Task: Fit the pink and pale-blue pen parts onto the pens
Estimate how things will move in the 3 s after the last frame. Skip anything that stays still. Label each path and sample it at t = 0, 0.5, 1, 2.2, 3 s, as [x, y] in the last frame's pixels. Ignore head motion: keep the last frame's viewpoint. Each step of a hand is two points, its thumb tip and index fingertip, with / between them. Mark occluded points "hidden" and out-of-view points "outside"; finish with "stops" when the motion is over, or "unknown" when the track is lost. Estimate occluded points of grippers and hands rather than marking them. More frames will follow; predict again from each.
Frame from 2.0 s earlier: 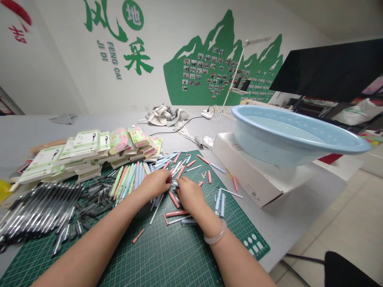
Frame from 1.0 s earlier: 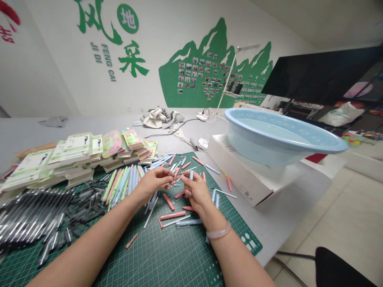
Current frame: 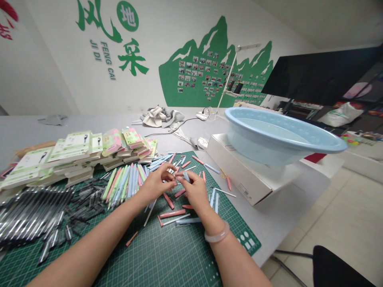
pale-blue pen cap: [186, 177] [176, 178] [176, 179] [201, 171] [210, 169]
left hand: [177, 184]/[178, 171] [171, 168]/[171, 165] [175, 174]/[177, 172] [155, 196]/[156, 195] [161, 188]/[159, 190]
right hand: [180, 178]/[177, 176] [174, 180]/[169, 177] [173, 181]/[169, 176] [199, 168]/[197, 166] [209, 164]/[206, 162]

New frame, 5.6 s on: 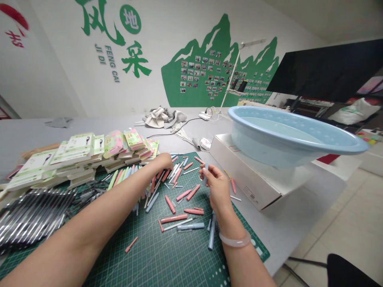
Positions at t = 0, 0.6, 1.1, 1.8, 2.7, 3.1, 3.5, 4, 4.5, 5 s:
left hand: [173, 170]/[170, 168] [174, 168]/[171, 166] [176, 169]/[174, 166] [178, 168]/[175, 166] [190, 171]/[187, 166] [191, 173]/[188, 168] [191, 175]/[189, 170] [192, 177]/[190, 171] [197, 181]/[193, 173] [179, 187]/[178, 180]

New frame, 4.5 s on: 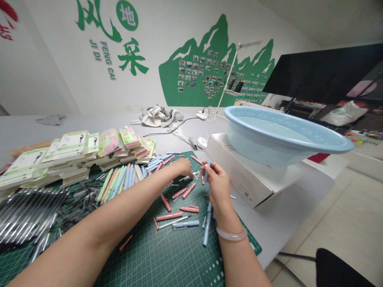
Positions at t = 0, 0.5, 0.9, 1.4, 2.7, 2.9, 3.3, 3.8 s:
pale-blue pen cap: [207, 170] [206, 172] [194, 175] [176, 186] [204, 171] [207, 171] [212, 171] [209, 171]
pale-blue pen barrel: [207, 227] [207, 227] [207, 227] [207, 227] [207, 227] [207, 227] [207, 232] [190, 226]
left hand: [193, 179]/[190, 172] [175, 186]/[175, 178] [165, 182]/[165, 181] [175, 176]/[178, 180] [173, 193]/[180, 191] [183, 196]/[188, 195] [208, 240]/[220, 220] [188, 232]/[199, 213]
right hand: [206, 165]/[203, 163] [204, 166]/[202, 163] [193, 171]/[190, 168] [175, 189]/[175, 182] [204, 169]/[203, 166] [207, 168]/[205, 164] [212, 169]/[210, 165] [209, 169]/[207, 165]

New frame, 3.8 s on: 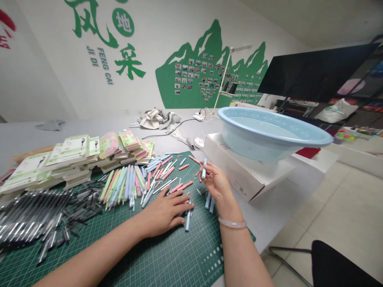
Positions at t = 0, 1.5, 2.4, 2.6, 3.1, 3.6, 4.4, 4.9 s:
pale-blue pen cap: [204, 168] [193, 171] [195, 170] [196, 170] [197, 169] [200, 169] [168, 187] [172, 186]
pale-blue pen barrel: [188, 220] [187, 215] [187, 215] [187, 215] [187, 215] [187, 215] [175, 221] [167, 225]
left hand: [186, 224]/[196, 207] [148, 175]/[151, 176] [156, 174]/[156, 175] [169, 179]/[173, 179] [172, 187]/[178, 188] [177, 202]/[186, 202] [184, 187]/[189, 180] [182, 208]/[190, 191]
right hand: [204, 166]/[202, 163] [192, 167]/[191, 165] [195, 166]/[193, 164] [196, 165]/[194, 164] [196, 165]/[195, 163] [200, 165]/[198, 164] [164, 176]/[170, 165] [170, 185]/[172, 175]

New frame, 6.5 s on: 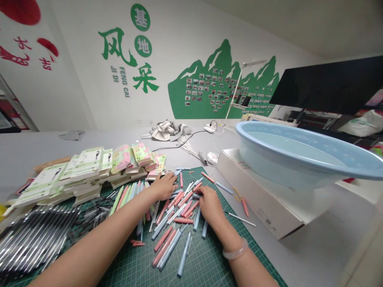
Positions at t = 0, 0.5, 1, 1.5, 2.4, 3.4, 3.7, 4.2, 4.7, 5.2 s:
pink pen: hidden hidden [166, 198] [151, 177] [164, 207] [161, 214] [161, 214] hidden hidden hidden
left hand: [178, 186]/[179, 178] [174, 193]/[174, 193] [171, 187]/[166, 194] [155, 176]/[151, 181] [168, 199]/[164, 200] [143, 232]/[146, 236] [145, 233]/[149, 236] [175, 207]/[176, 202] [170, 204]/[170, 199] [171, 204]/[171, 199]
right hand: [204, 199]/[195, 194] [204, 200]/[197, 201] [197, 199]/[190, 201] [189, 210]/[183, 210] [182, 209]/[177, 210] [195, 194]/[188, 193] [212, 197]/[205, 195] [207, 202]/[202, 204] [212, 205]/[206, 203] [207, 203]/[201, 205]

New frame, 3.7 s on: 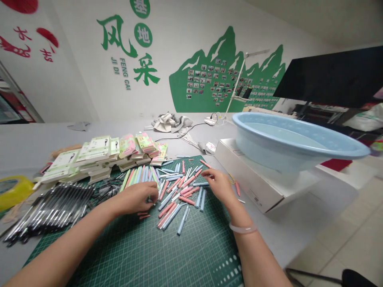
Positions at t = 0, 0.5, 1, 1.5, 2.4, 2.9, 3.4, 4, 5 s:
left hand: [151, 202]/[154, 205] [175, 181]/[176, 179] [171, 179]/[171, 177] [172, 179]/[172, 177] [178, 178]/[178, 178] [160, 176]/[162, 178] [178, 188]/[178, 188] [184, 183]/[187, 184] [171, 198]/[172, 199]
right hand: [207, 177]/[201, 175] [204, 182]/[199, 184] [208, 184]/[202, 182] [203, 183]/[198, 185] [188, 183]/[188, 177] [197, 185]/[198, 180] [199, 181]/[200, 178] [214, 175]/[215, 172] [205, 178]/[205, 174]

